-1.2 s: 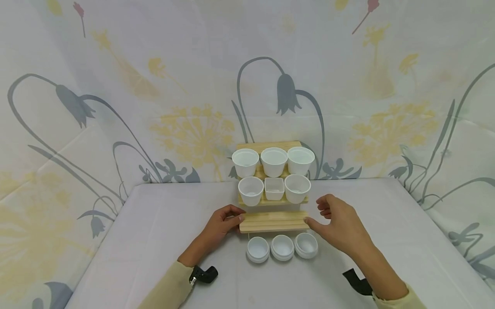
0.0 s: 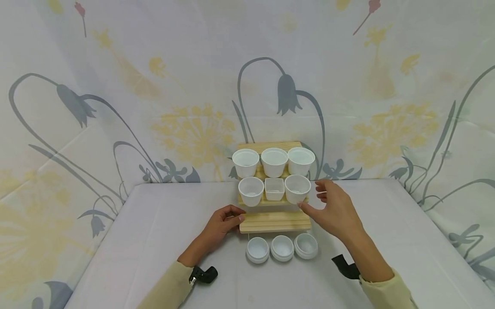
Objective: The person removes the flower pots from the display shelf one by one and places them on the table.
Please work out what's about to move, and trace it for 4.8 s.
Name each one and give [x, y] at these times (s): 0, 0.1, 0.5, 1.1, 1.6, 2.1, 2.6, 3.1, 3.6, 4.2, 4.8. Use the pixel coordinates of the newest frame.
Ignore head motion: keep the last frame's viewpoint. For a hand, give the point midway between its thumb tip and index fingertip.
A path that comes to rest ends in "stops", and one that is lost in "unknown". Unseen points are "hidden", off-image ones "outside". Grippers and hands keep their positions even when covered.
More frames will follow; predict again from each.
round white flower pot: [297, 188] [297, 188] [298, 188] [298, 188] [298, 188] [298, 188] [300, 186] [300, 187] [298, 190] [295, 196] [290, 203]
right hand: [308, 193] [308, 192] [306, 187] [301, 187] [300, 187] [300, 186] [302, 185] [302, 185] [300, 189] [297, 194] [291, 201]

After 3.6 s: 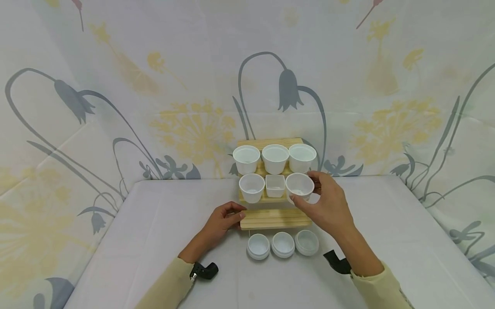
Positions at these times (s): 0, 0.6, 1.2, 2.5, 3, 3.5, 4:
round white flower pot: [299, 187] [296, 193] [291, 200] [278, 217] [273, 225] [269, 233] [264, 241]
right hand: [302, 186] [298, 191] [293, 198] [278, 217] [271, 225] [268, 235] [264, 243]

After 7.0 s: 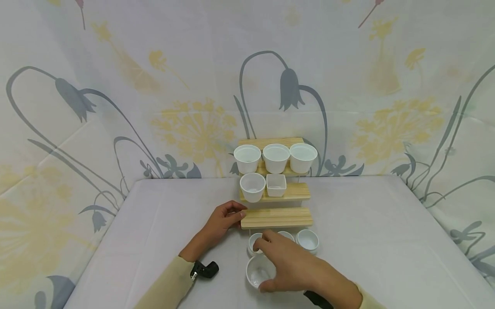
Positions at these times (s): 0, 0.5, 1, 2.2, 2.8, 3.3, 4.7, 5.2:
square white flower pot: [276, 185] [276, 185] [276, 185] [276, 185] [276, 185] [276, 185] [278, 190] [280, 196]
right hand: [259, 269] [263, 246] [272, 223] [286, 189] [284, 185] [283, 184] [284, 190] [286, 197]

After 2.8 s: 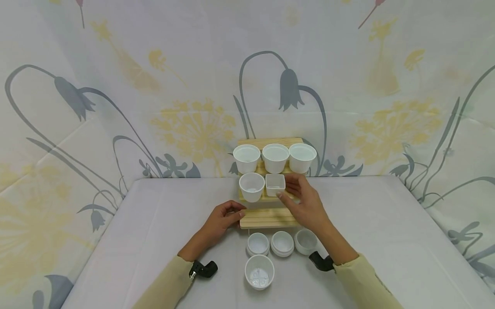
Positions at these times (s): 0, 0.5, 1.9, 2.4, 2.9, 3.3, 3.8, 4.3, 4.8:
square white flower pot: [275, 185] [275, 185] [278, 190] [279, 196] [279, 207] [281, 218] [283, 231] [287, 243] [291, 257]
right hand: [283, 185] [283, 184] [283, 190] [285, 197] [284, 208] [284, 219] [287, 231] [291, 244] [295, 258]

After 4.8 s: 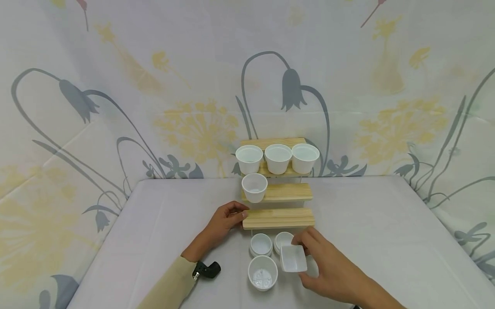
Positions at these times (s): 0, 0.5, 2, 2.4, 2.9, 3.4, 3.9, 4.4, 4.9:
square white flower pot: [294, 258] [294, 269] [293, 274] stops
right hand: [298, 259] [299, 269] [295, 275] [293, 266] [290, 250] [288, 232] [283, 214] [276, 200] [269, 189]

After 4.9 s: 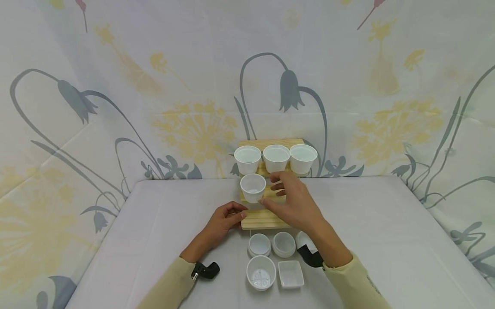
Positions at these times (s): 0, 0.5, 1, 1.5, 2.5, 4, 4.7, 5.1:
round white flower pot: [253, 187] [253, 187] [253, 186] [253, 186] [259, 189] [287, 213] [302, 232] [309, 241]
right hand: [267, 189] [260, 185] [256, 185] [256, 186] [260, 188] [287, 211] [300, 230] [307, 240]

